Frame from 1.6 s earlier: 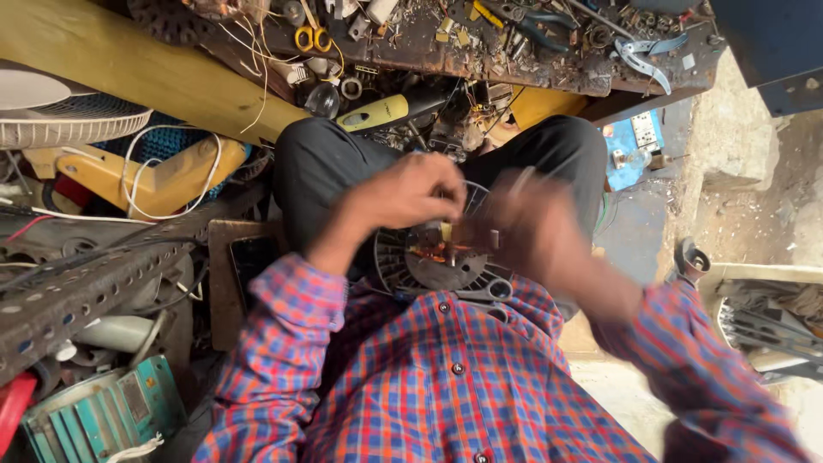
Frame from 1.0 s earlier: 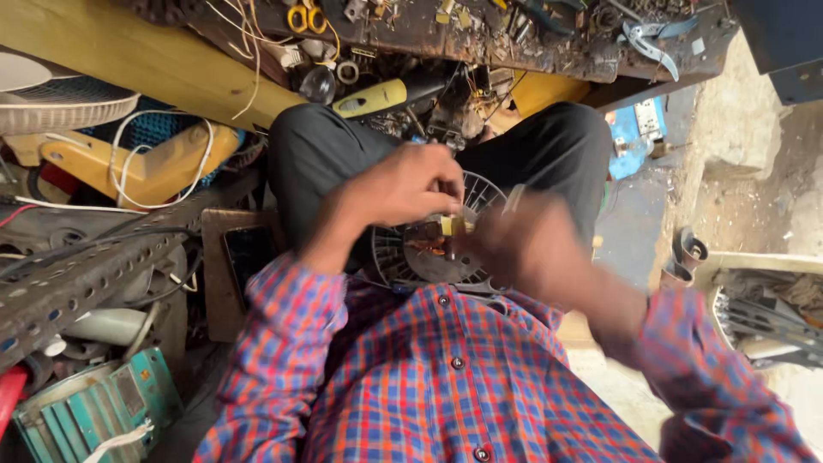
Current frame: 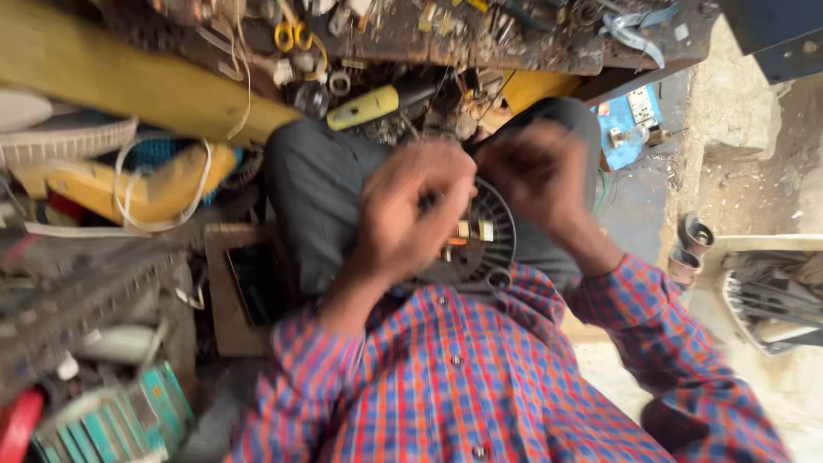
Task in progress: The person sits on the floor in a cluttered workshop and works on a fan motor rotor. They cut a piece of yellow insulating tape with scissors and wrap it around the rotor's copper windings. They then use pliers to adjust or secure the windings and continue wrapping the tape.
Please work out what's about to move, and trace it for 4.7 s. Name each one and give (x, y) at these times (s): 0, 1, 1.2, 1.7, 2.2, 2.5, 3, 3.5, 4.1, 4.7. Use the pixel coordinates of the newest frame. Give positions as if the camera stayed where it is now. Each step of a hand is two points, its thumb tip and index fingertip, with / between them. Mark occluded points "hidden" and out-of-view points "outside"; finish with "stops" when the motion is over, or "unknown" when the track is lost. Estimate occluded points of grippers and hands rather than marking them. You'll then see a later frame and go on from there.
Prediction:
left hand: (454, 202)/(451, 194) (442, 245)/(451, 239) (465, 197)/(455, 191) (441, 237)/(443, 223) (460, 249)/(455, 241) (451, 246)/(434, 197) (441, 253)/(418, 199) (448, 248)/(444, 232) (442, 239)/(442, 224) (427, 227)/(443, 217)
right hand: (486, 164)/(496, 162) (492, 228)/(496, 222) (477, 174)/(482, 170) (482, 182)/(485, 176) (502, 224)/(502, 214) (490, 179)/(506, 157) (462, 261)/(467, 232) (477, 250)/(466, 210) (463, 225)/(456, 220) (494, 287)/(482, 279)

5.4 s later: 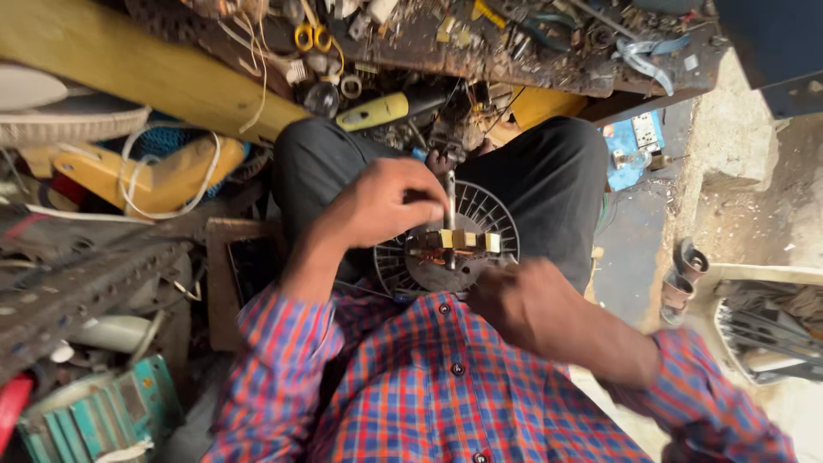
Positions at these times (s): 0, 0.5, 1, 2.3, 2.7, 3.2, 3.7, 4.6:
left hand: (465, 204)/(465, 194) (478, 212)/(464, 201) (480, 218)/(468, 210) (474, 210)/(467, 194) (459, 236)/(457, 228) (461, 263)/(465, 255) (464, 252)/(459, 250) (474, 201)/(470, 194)
right hand: (477, 288)/(480, 279) (483, 219)/(487, 214) (497, 181)/(502, 180) (481, 223)/(493, 214) (493, 191)/(494, 182) (498, 229)/(497, 218) (514, 246)/(509, 240) (480, 201)/(487, 191)

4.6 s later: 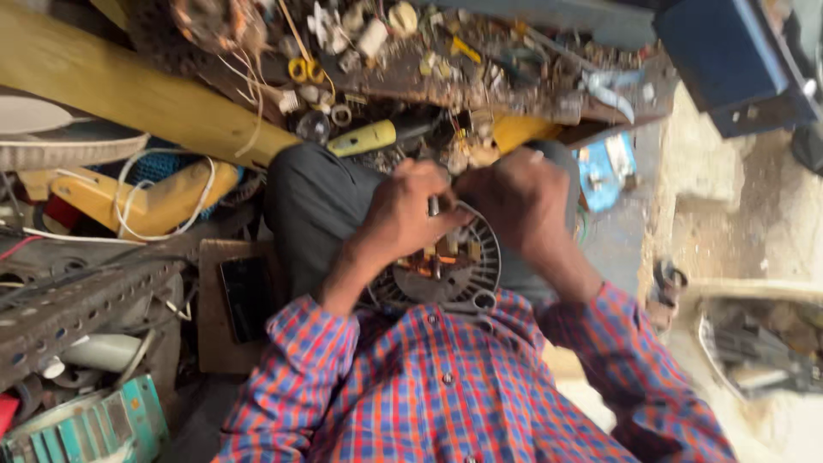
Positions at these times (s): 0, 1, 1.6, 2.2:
left hand: (457, 217)/(453, 211) (450, 249)/(445, 245) (448, 240)/(450, 234) (455, 236)/(454, 231)

